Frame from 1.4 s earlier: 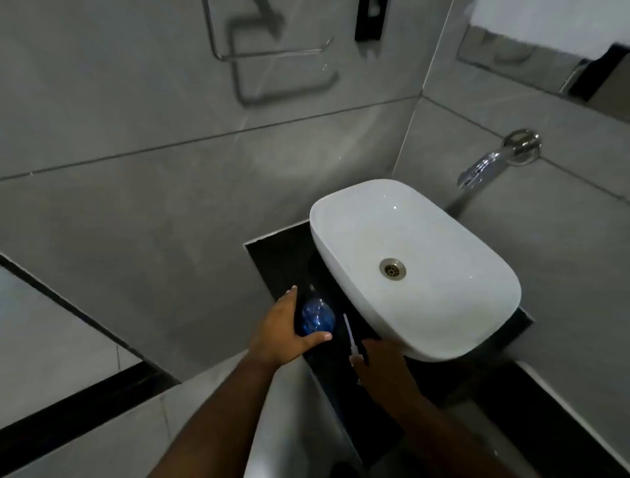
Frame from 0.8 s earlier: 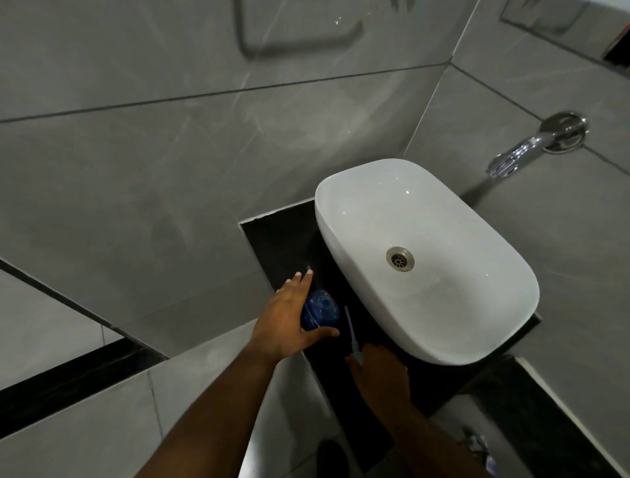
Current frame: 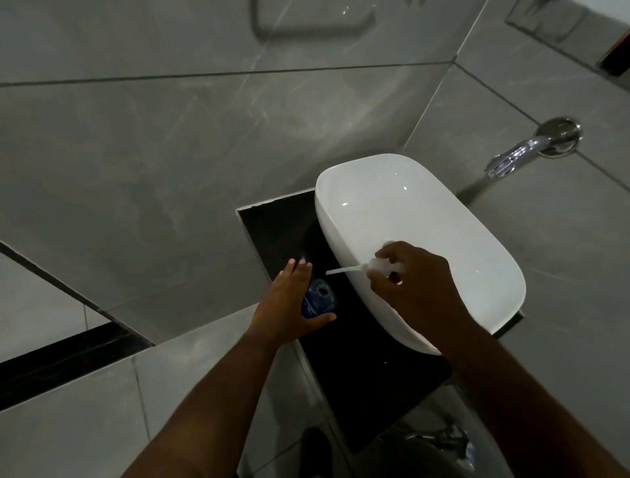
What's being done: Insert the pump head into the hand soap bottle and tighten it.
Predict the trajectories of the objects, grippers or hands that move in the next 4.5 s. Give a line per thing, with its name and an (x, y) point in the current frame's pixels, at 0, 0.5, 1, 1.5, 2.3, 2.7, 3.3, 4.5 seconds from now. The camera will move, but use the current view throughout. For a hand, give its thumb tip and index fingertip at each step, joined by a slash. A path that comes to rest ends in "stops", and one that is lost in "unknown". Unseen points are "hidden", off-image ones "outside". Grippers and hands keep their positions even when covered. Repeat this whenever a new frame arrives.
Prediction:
white pump head with tube: (382, 267) (339, 281) (326, 285) (326, 289) stops
right hand: (366, 267)/(376, 254) (329, 282)/(336, 277) (311, 284)/(326, 283) (316, 297)/(323, 283) (323, 291)/(325, 282) (322, 291)/(327, 281) (317, 292)/(331, 280) (323, 292)/(327, 280)

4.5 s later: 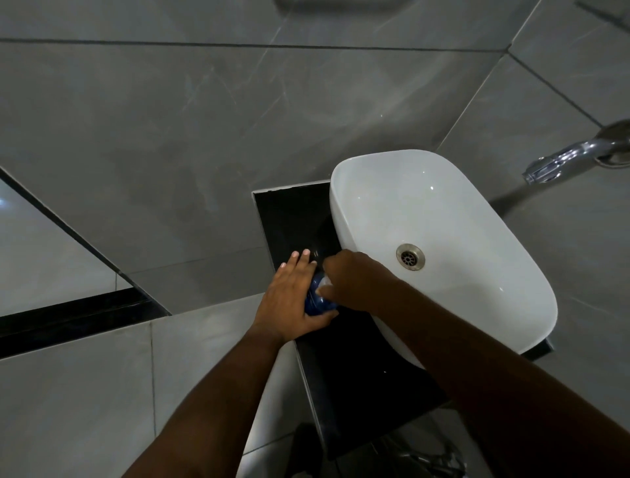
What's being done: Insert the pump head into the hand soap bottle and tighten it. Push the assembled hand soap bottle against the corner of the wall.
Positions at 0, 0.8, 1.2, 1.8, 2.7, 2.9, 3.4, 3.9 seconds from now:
blue hand soap bottle: (316, 299) (321, 296) (320, 298) (327, 295) (325, 297) (324, 289) (296, 226) (281, 194)
white pump head with tube: (324, 285) (328, 285) (326, 286) (336, 285) (326, 285) (326, 277) (303, 208) (284, 172)
left hand: (336, 309)/(315, 256) (343, 309)/(321, 258) (341, 311)/(325, 251) (345, 315)/(329, 263) (334, 312)/(316, 249) (330, 304)/(313, 243) (301, 240)/(290, 213) (280, 202)/(276, 181)
right hand: (317, 284)/(326, 273) (327, 289)/(327, 269) (322, 291)/(326, 266) (347, 285)/(338, 274) (321, 302)/(329, 296) (319, 292)/(320, 293) (295, 221)/(303, 222) (278, 186)/(287, 188)

